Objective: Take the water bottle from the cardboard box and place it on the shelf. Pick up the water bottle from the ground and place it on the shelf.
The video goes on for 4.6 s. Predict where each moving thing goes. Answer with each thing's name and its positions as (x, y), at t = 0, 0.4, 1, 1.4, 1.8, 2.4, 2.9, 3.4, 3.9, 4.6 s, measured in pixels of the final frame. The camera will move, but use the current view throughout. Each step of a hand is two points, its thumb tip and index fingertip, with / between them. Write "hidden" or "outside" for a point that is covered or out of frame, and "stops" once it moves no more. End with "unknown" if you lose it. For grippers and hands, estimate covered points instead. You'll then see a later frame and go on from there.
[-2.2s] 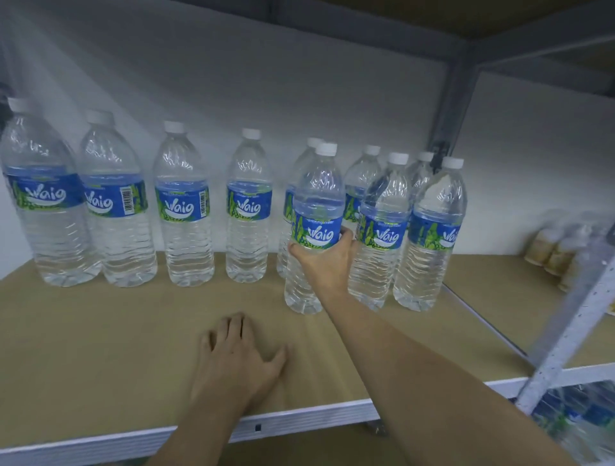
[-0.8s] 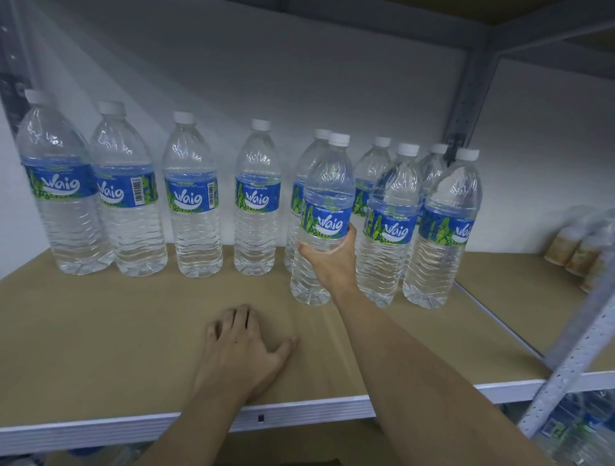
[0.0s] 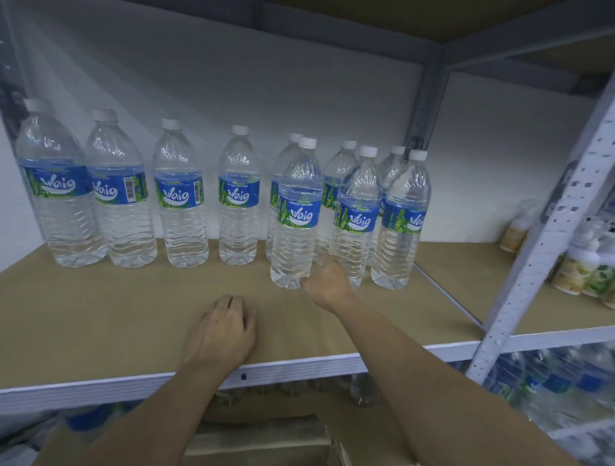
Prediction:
left hand: (254, 309)/(245, 308) (297, 364)/(285, 341) outside/(441, 458) outside outside outside outside outside outside outside
right hand: (302, 278)/(317, 251) (361, 354)/(357, 319) outside outside outside outside outside outside outside outside/(529, 465)

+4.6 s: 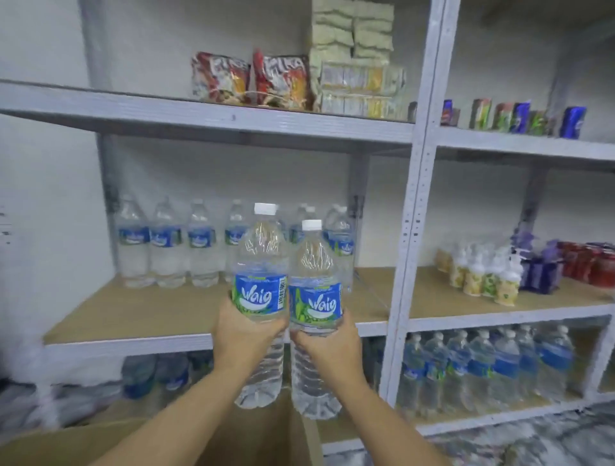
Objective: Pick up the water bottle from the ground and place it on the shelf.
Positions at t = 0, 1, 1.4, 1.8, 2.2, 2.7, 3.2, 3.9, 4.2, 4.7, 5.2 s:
clear water bottle with blue label: (260, 306) (170, 246) (178, 241) (170, 247) (172, 247) (176, 248) (183, 246) (191, 253) (194, 249) stops
clear water bottle with blue label: (315, 317) (217, 256) (233, 237) (235, 250) stops
left hand: (289, 320)/(257, 301) (198, 259)/(166, 245) (203, 256)/(173, 241) (193, 260)/(164, 248) (195, 259)/(166, 248) (198, 259)/(169, 247) (204, 259)/(175, 245) (212, 263)/(186, 253) (213, 260)/(188, 249) (216, 257)/(191, 247) (215, 268)/(193, 251)
right hand: (292, 335)/(320, 313) (195, 267)/(223, 247) (216, 245)/(242, 231) (217, 256)/(244, 245) (217, 259)/(243, 247) (216, 259)/(242, 250) (216, 262)/(245, 251) (230, 296)/(252, 275) (230, 296)/(250, 277) stops

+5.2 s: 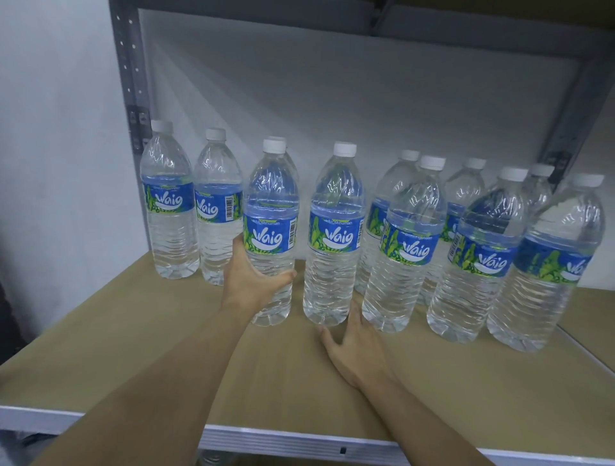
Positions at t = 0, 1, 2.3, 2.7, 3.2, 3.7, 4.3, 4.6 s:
clear water bottle with blue label: (270, 233) (269, 234) (276, 247) (276, 247) hidden hidden hidden hidden
left hand: (295, 272)/(258, 236) (297, 272)/(255, 233) (366, 417)/(364, 429) outside unknown
right hand: (321, 322)/(348, 293) (320, 323)/(349, 291) outside/(458, 434) unknown

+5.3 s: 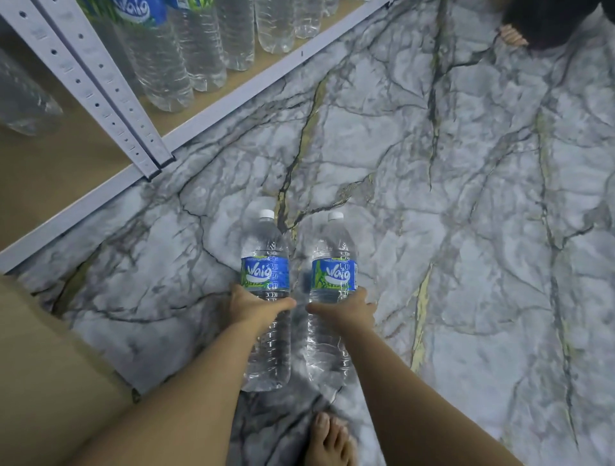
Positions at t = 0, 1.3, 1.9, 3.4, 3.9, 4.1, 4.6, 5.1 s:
clear water bottle with blue label: (265, 300) (253, 185) hidden hidden hidden hidden hidden hidden
clear water bottle with blue label: (332, 298) (391, 212) hidden hidden hidden hidden hidden hidden
left hand: (298, 302)/(251, 293) (321, 192)/(253, 172) unknown
right hand: (304, 305)/(351, 293) (340, 245)/(399, 208) unknown

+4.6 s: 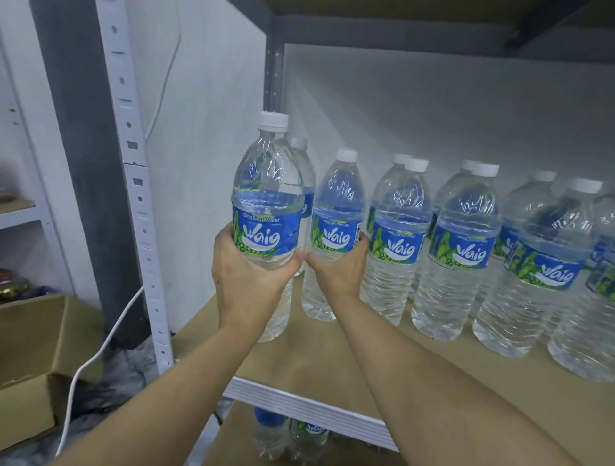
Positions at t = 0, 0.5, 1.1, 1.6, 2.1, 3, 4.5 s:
clear water bottle with blue label: (266, 231) (254, 230) (260, 229) (257, 234) (267, 224) (282, 224) (283, 223)
left hand: (305, 253)/(251, 222) (292, 251)/(238, 223) (296, 250)/(243, 220) (292, 255)/(241, 227) (297, 242)/(251, 220) (303, 248)/(268, 216) (303, 249)/(269, 214)
right hand: (304, 252)/(350, 232) (303, 254)/(350, 225) (303, 259)/(348, 237) (306, 289)/(353, 254) (319, 311)/(356, 274) (319, 311)/(349, 280) (318, 308)/(346, 281)

